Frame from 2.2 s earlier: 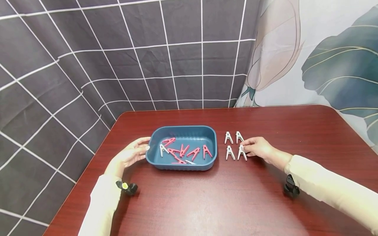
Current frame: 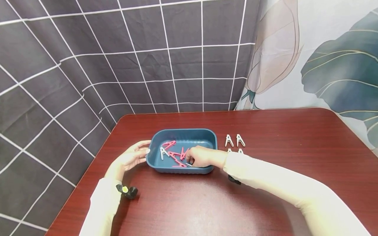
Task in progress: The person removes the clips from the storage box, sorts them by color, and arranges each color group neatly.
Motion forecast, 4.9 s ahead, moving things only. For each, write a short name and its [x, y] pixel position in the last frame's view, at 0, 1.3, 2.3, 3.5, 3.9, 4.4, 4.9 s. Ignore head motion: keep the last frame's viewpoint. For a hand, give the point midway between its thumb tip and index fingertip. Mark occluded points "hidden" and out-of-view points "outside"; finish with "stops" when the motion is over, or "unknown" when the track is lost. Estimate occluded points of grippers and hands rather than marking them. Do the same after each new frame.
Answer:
white clothespin: [190, 165] [189, 163] [195, 160] [214, 163] [222, 169] [231, 174] [234, 176]
right hand: [193, 165] [193, 165] [198, 162] [218, 164] [226, 171] [233, 174] [236, 175]

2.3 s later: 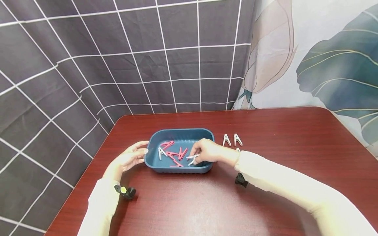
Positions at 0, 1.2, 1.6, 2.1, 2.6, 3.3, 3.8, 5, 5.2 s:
white clothespin: [193, 159] [212, 162] [219, 168] [228, 173] [232, 175] stops
right hand: [195, 161] [215, 163] [224, 170] [231, 173] [233, 174] [231, 174] [231, 174] [219, 151] [211, 147]

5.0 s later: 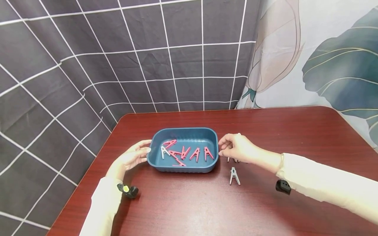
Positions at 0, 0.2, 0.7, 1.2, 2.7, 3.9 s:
right hand: [223, 150] [214, 146] [191, 143] [175, 138] [164, 153] [166, 157]

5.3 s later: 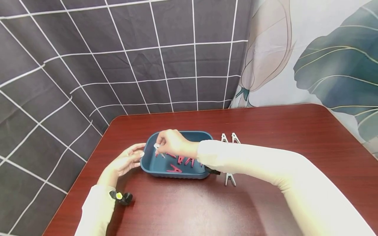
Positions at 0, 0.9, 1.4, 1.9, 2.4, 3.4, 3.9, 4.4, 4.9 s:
white clothespin: [159, 150] [184, 154] [210, 165] [232, 169] [243, 172] stops
right hand: [159, 150] [185, 152] [211, 162] [232, 167] [244, 169] [239, 153] [213, 148] [202, 157] [199, 157]

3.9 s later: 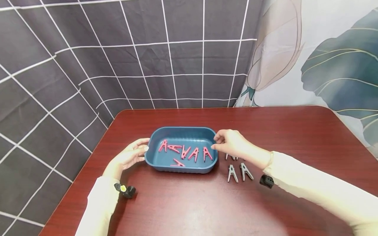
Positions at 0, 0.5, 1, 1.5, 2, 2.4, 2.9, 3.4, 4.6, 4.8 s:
pink clothespin: [207, 153] hidden hidden hidden [201, 143] [215, 132] [241, 125] [256, 129] [261, 136] [261, 137]
right hand: [217, 145] [206, 154] [203, 153] [202, 150] [203, 144] [217, 134] [244, 126] [259, 128] [259, 128] [252, 123]

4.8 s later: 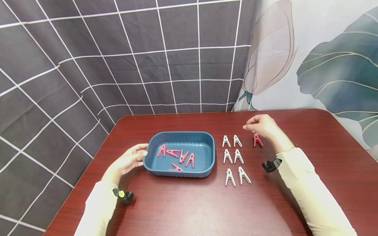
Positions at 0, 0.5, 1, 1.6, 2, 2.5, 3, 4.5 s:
pink clothespin: [191, 160] [191, 160] [191, 160] [191, 160] [189, 160] [190, 157] [189, 157] [198, 152]
right hand: [248, 126] [221, 128] [200, 143] [194, 158] [194, 162] [197, 156] [197, 155] [207, 152]

